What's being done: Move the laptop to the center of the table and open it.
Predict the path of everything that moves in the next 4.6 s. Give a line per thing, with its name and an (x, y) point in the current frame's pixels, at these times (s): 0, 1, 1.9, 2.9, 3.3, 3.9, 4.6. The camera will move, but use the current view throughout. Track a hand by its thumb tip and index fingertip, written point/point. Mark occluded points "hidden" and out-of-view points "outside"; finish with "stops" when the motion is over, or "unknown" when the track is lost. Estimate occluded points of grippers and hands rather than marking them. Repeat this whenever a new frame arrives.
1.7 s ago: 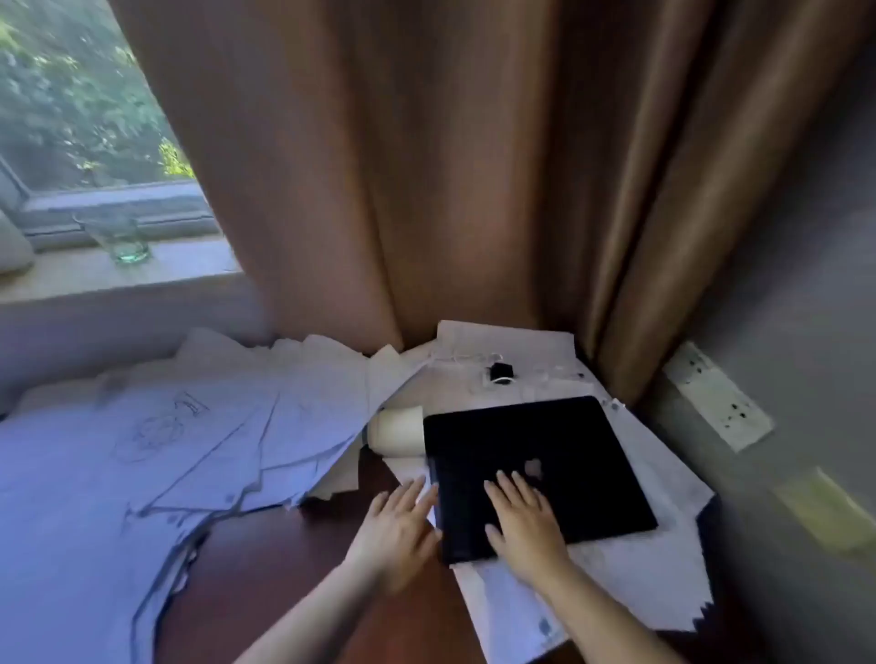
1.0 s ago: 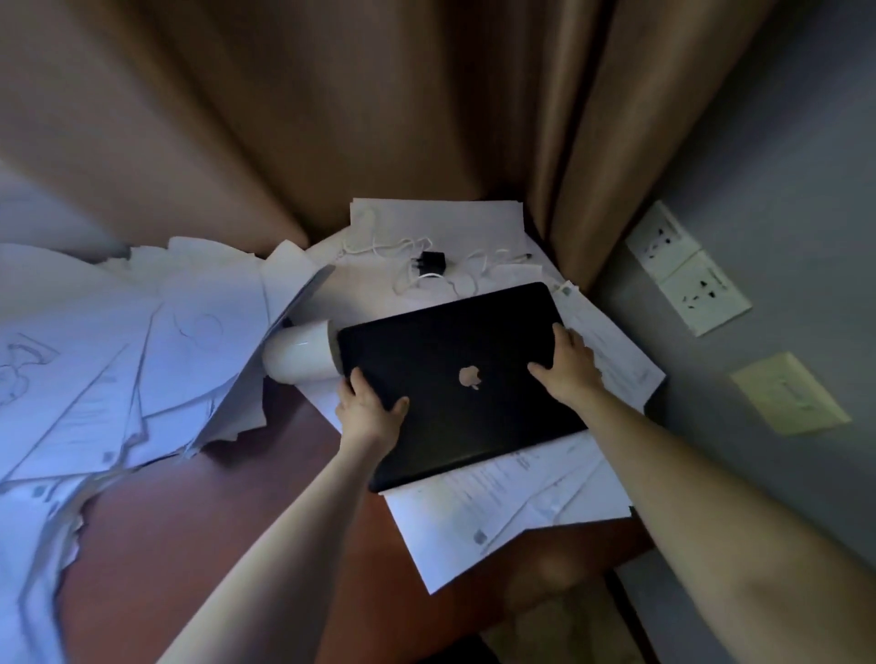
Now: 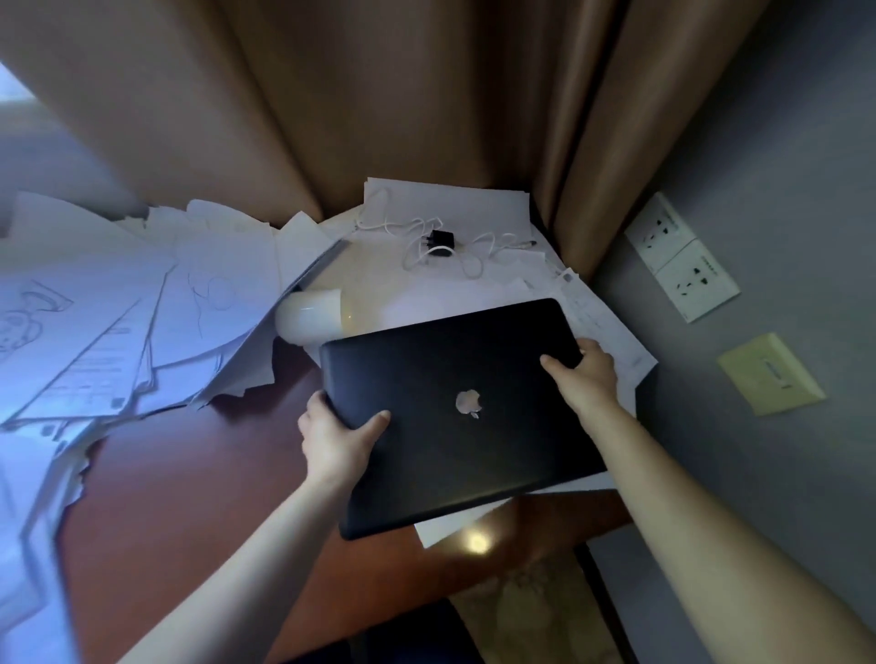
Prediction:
black laptop: (463, 411) (223, 489) (219, 507) (219, 477) (221, 482) (223, 469) (220, 469)
left hand: (389, 410)/(340, 398) (130, 520)/(93, 502) (181, 647)/(153, 508) (170, 610)/(158, 483) (164, 622)/(154, 494) (172, 595)/(144, 492) (155, 584)/(52, 522)
right hand: (541, 354)/(566, 344) (299, 438)/(335, 409) (289, 548)/(291, 467) (276, 520)/(287, 457) (273, 530)/(276, 473) (229, 539)/(246, 484) (221, 527)/(235, 486)

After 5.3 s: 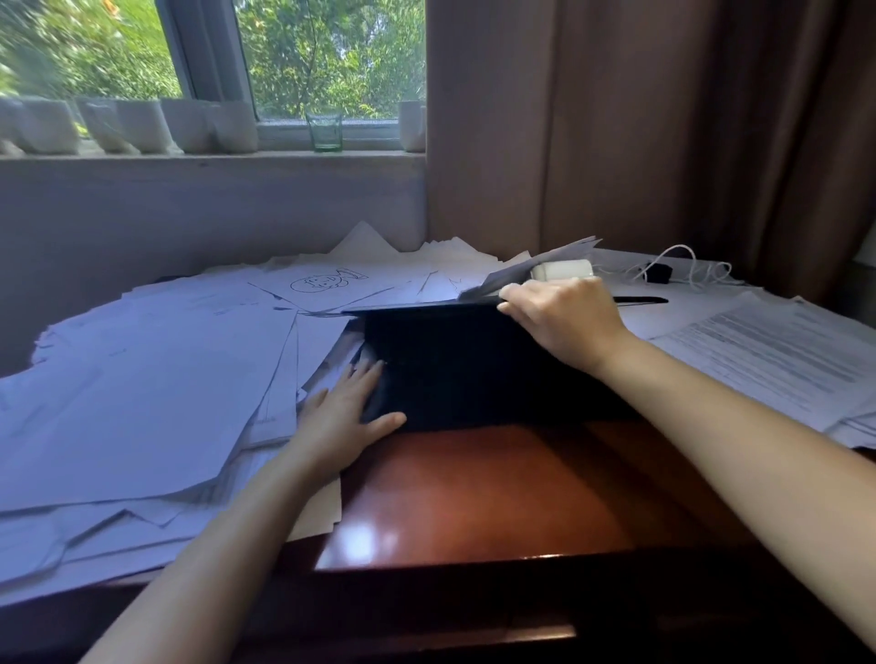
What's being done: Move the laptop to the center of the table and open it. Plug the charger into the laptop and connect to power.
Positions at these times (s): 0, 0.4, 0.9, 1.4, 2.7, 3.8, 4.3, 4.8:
black laptop: (486, 363) (479, 328) (478, 324) (470, 328) (429, 319) stops
black charger with white cable: (658, 274) (658, 274) (658, 274) (658, 274) (658, 274) (690, 237) (751, 194) (700, 318)
left hand: (404, 412)/(378, 352) (436, 408)/(415, 337) (466, 391)/(433, 331) (462, 386)/(435, 331) (681, 301)/(660, 252) (697, 242)/(680, 236) (773, 192)/(746, 193) (712, 328)/(696, 311)
right hand: (503, 291)/(523, 305) (488, 189)/(501, 201) (470, 161)/(480, 168) (472, 168)/(480, 156) (707, 298)/(723, 263) (732, 232)/(737, 233) outside/(871, 180) (846, 325)/(805, 319)

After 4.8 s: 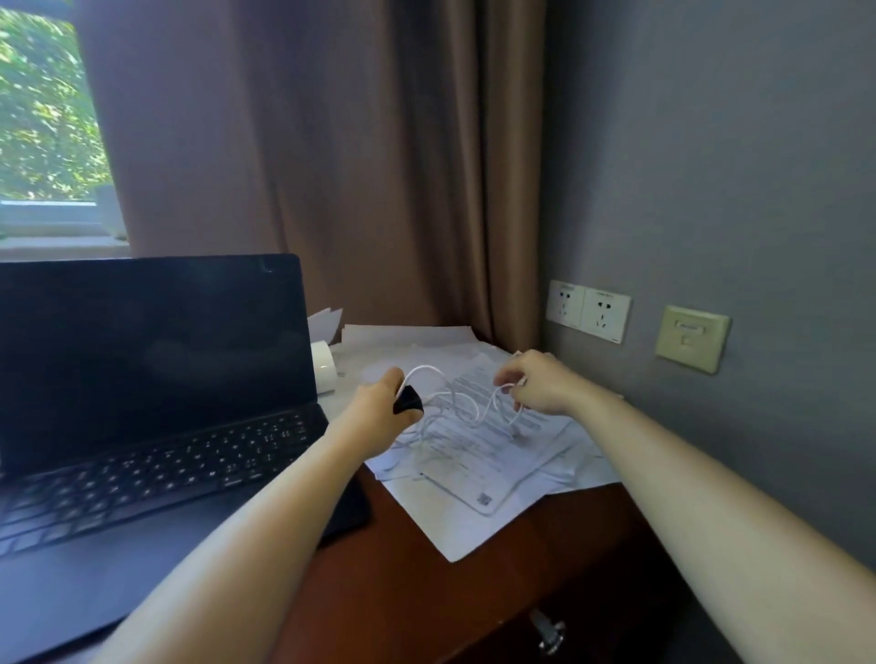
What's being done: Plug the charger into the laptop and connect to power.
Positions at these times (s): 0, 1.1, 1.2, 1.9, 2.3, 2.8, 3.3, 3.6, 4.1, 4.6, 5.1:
black charger with white cable: (409, 400) (502, 407) (500, 406) (501, 403) (426, 404) (415, 379) (397, 362) (509, 408) (513, 410) (517, 411) (527, 418)
left hand: (420, 407)/(404, 394) (453, 371)/(448, 335) (444, 363)/(440, 331) (324, 356)/(340, 372) (233, 400)/(253, 410) (235, 399)/(257, 404) (324, 386)/(335, 401) (337, 386)/(350, 394) (334, 397)/(340, 397) (325, 412)/(326, 402) (321, 421)/(304, 401)
right hand: (519, 385)/(496, 383) (495, 334)/(476, 320) (478, 341)/(454, 326) (433, 413)/(426, 364) (454, 405)/(458, 403) (477, 381)/(471, 375) (438, 371)/(428, 351) (342, 370)/(328, 364) (353, 388)/(347, 397) (329, 410)/(330, 412) (337, 410)/(333, 409)

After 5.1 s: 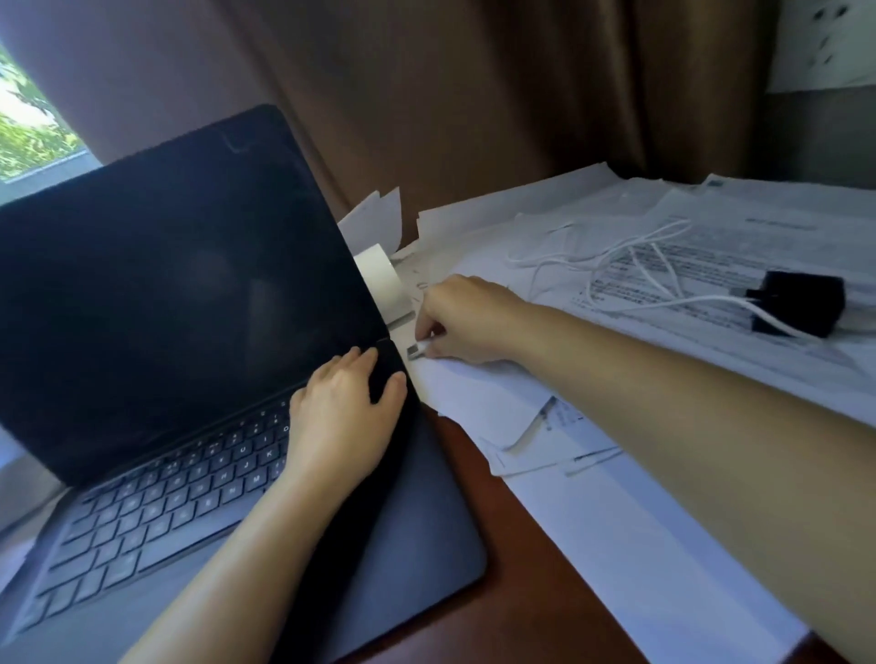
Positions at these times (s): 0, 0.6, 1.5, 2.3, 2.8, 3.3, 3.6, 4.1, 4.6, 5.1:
black charger with white cable: (794, 304) (795, 304) (769, 304) (788, 304) (796, 304) (795, 305) (797, 304) (798, 304) (793, 305) (772, 304)
left hand: (397, 368)/(371, 339) (399, 368)/(374, 337) (400, 367)/(378, 345) (401, 368)/(375, 336) (401, 372)/(374, 340) (400, 374)/(374, 341) (399, 373)/(376, 340) (397, 374)/(374, 341) (399, 373)/(376, 339) (406, 369)/(396, 334)
right hand: (419, 343)/(415, 342) (413, 350)/(406, 352) (407, 348)/(417, 352) (427, 303)/(438, 319) (419, 332)/(425, 342) (411, 327)/(418, 324) (405, 347)/(418, 345) (410, 350)/(415, 354) (404, 344)/(416, 352) (398, 354)/(399, 356)

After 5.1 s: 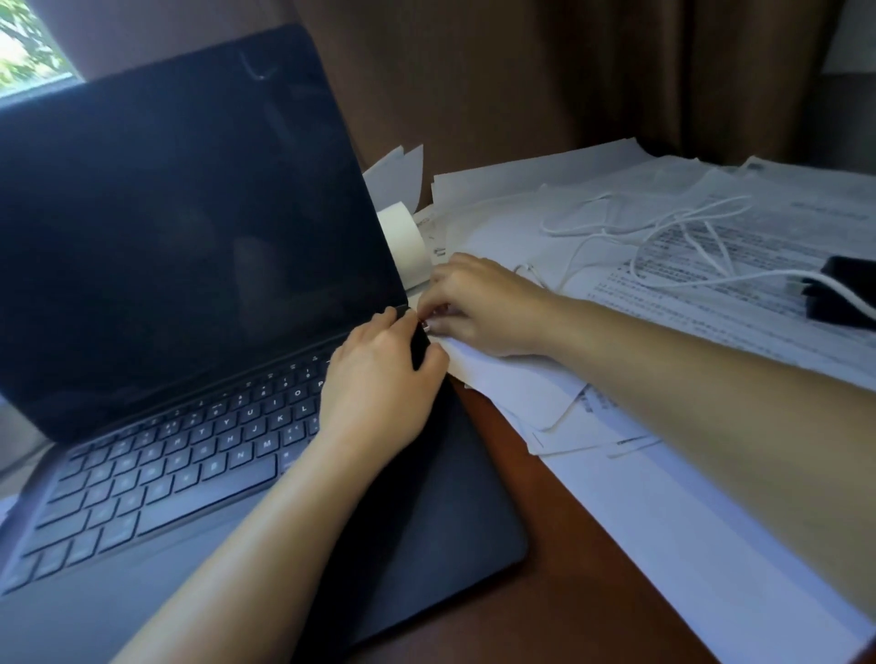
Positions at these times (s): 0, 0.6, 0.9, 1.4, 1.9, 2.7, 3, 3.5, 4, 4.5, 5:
black charger with white cable: (842, 290) (686, 249) (674, 251) (857, 291) outside outside outside outside outside outside outside
left hand: (429, 337)/(417, 300) (403, 336)/(400, 318) (406, 337)/(400, 322) (411, 338)/(401, 324) (657, 296)/(616, 251) (870, 209)/(783, 216) outside outside outside outside outside
right hand: (419, 321)/(417, 324) (416, 322)/(447, 310) (414, 324)/(442, 316) (430, 304)/(446, 309) (710, 222)/(666, 225) outside outside outside outside outside outside

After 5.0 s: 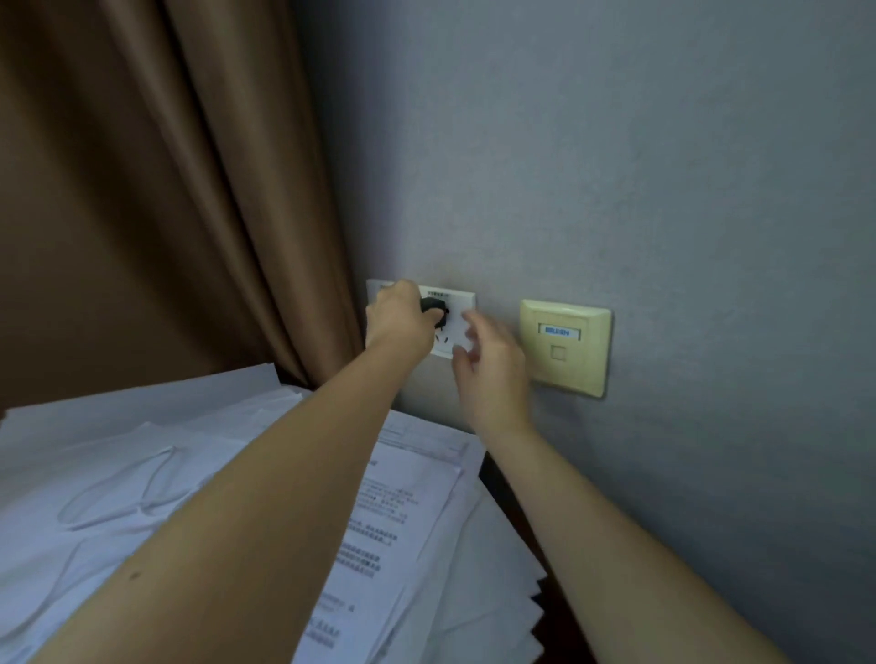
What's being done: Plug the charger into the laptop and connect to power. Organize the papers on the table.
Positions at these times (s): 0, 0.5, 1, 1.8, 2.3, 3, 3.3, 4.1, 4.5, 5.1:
left hand: (435, 305)/(417, 302) (433, 316)/(418, 317) (432, 308)/(418, 313) (255, 432)/(253, 406) unknown
right hand: (457, 344)/(461, 310) (445, 344)/(450, 317) (467, 338)/(465, 321) (328, 401)/(336, 390) outside unknown

